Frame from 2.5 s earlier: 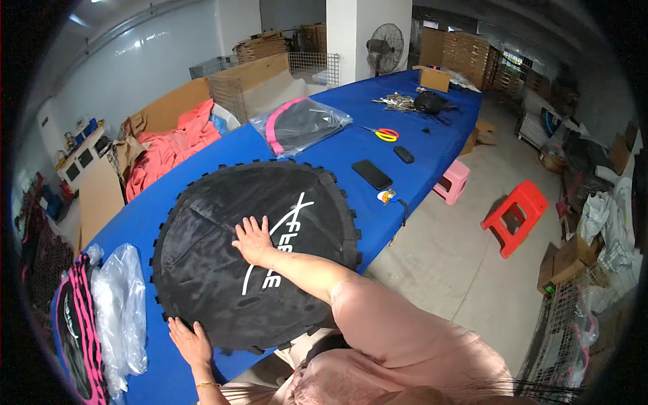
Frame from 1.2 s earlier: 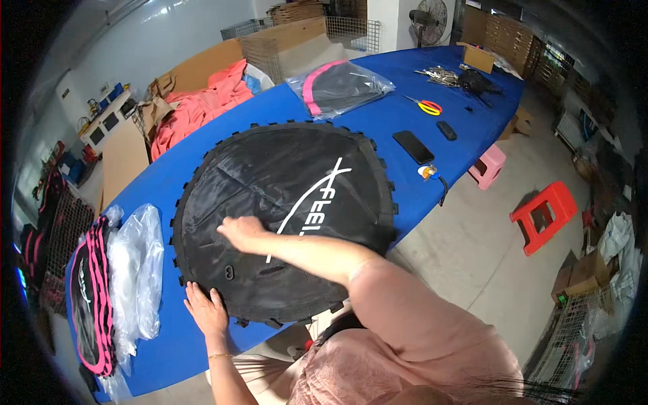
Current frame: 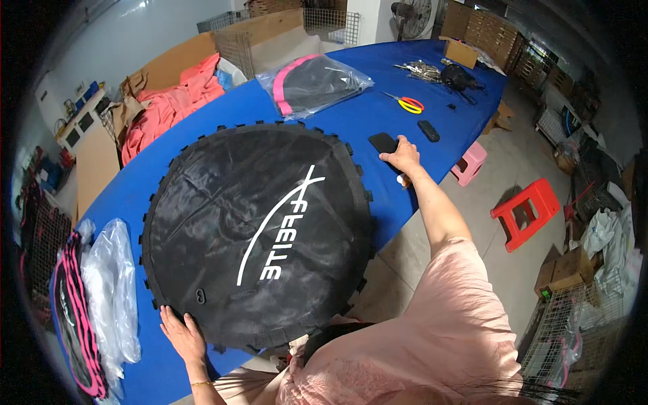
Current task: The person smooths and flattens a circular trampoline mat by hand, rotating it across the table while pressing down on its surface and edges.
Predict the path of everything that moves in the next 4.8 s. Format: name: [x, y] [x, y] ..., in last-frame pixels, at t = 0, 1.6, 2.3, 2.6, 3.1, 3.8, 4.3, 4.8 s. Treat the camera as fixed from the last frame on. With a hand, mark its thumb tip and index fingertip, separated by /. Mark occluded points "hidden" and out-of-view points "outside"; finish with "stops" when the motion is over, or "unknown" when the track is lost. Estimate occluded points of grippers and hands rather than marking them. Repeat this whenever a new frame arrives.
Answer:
right hand: [381, 157]/[399, 137] [381, 160]/[401, 127] [383, 158]/[394, 124] [382, 157]/[397, 127] [381, 157]/[400, 134] [384, 159]/[404, 135] [328, 158]/[330, 135] [219, 246]/[211, 228]

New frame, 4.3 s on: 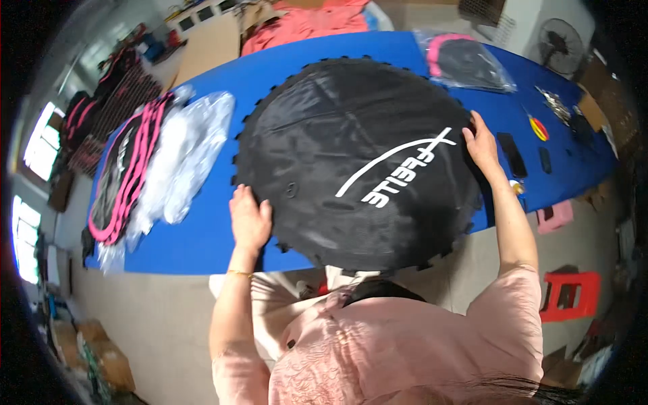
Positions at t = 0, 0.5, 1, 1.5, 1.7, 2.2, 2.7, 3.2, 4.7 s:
left hand: [265, 203]/[246, 187] [307, 226]/[295, 202] [268, 178]/[259, 164] [296, 152]/[289, 137] [269, 155]/[261, 143] [294, 157]/[286, 142] [315, 226]/[309, 201] [303, 221]/[285, 202] [288, 232]/[266, 214]
right hand: [463, 130]/[472, 112] [332, 152]/[331, 134] [329, 150]/[331, 131] [331, 147]/[332, 129] [331, 146]/[332, 129] [345, 131]/[344, 121] [340, 135]/[339, 122] [341, 135]/[339, 122] [316, 167]/[308, 148]

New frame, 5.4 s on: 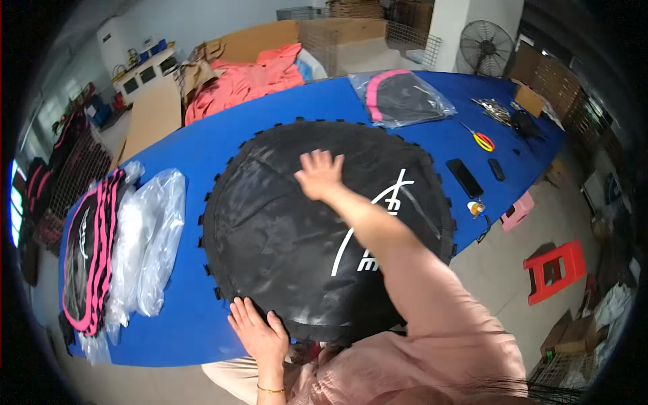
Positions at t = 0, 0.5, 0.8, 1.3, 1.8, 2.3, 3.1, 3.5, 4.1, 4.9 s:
left hand: [270, 315]/[245, 300] [260, 309]/[237, 295] [237, 286]/[219, 271] [256, 306]/[225, 291] stops
right hand: [300, 174]/[307, 155] [306, 199]/[309, 178] [354, 193]/[360, 170] [300, 218]/[298, 192] [246, 195]/[250, 173] [344, 170]/[353, 153] [338, 179]/[347, 160] [255, 196]/[256, 174] [316, 165]/[325, 146] [310, 178]/[318, 158]

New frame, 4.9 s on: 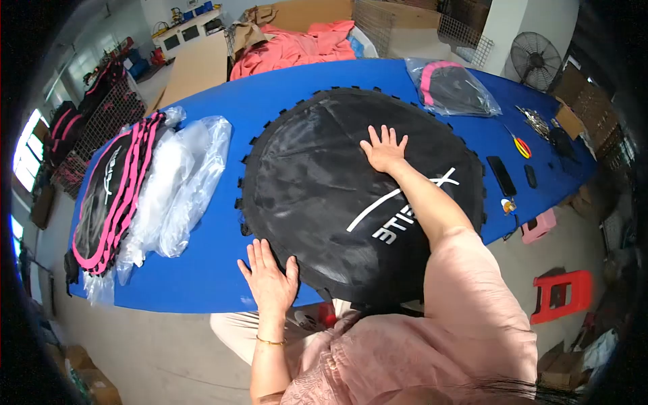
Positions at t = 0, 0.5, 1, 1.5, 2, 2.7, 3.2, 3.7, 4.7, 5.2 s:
round black trampoline mat with white logo: [361, 189] [367, 191] [368, 191] [370, 193] [359, 199] [361, 206] [358, 202] [341, 200] [339, 202] [334, 195]
left hand: [291, 259]/[261, 241] [290, 259]/[261, 241] [290, 258]/[261, 241] [288, 258]/[275, 239] [306, 285]/[280, 266] [337, 315]/[307, 289] [337, 315]/[304, 289] [348, 316]/[320, 292] [339, 311]/[330, 289] [412, 286]/[398, 281]
right hand: [361, 144]/[371, 128] [418, 184]/[421, 162] [347, 187]/[348, 163] [365, 222]/[363, 194] [433, 195]/[436, 174] [348, 181]/[348, 159] [424, 174]/[432, 156] [397, 156]/[402, 137] [401, 202]/[402, 179] [364, 180]/[362, 157]

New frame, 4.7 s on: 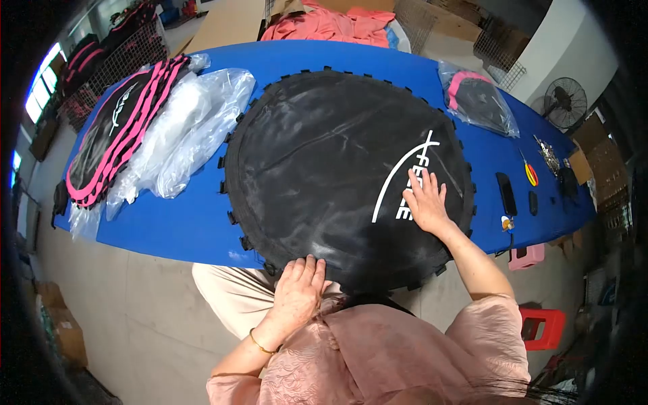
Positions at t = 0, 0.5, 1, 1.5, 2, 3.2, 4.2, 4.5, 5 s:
left hand: [327, 285]/[323, 259] [404, 275]/[391, 268] [292, 245]/[282, 229] [319, 248]/[305, 230] [318, 248]/[305, 229] [321, 271]/[320, 268] [351, 267]/[354, 258] [291, 215]/[279, 199] [292, 217]/[280, 200]
right hand: [408, 192]/[413, 170] [377, 162]/[380, 139] [278, 217]/[276, 188] [342, 219]/[333, 207] [330, 228]/[306, 212] [372, 250]/[345, 234] [369, 254]/[342, 242] [343, 239]/[317, 225] [325, 218]/[302, 202]

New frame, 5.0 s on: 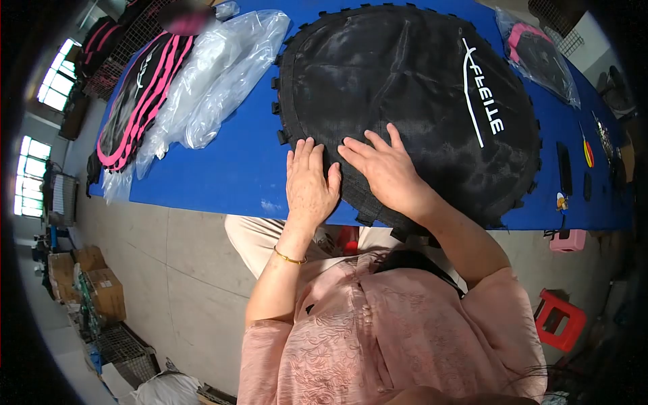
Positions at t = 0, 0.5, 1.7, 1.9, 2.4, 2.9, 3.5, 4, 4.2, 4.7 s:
round black trampoline mat with white logo: [411, 109] [414, 110] [416, 109] [417, 110] [419, 108] [420, 107] [411, 101] [408, 98] [408, 96] [413, 100]
right hand: [371, 167]/[345, 147] [403, 157]/[373, 135] [406, 120]/[386, 97] [422, 89]/[409, 72] [420, 85]/[405, 66] [361, 84]/[346, 70] [315, 83]/[300, 71] [318, 75]/[301, 65] [319, 59]/[307, 47] [317, 95]/[300, 84]

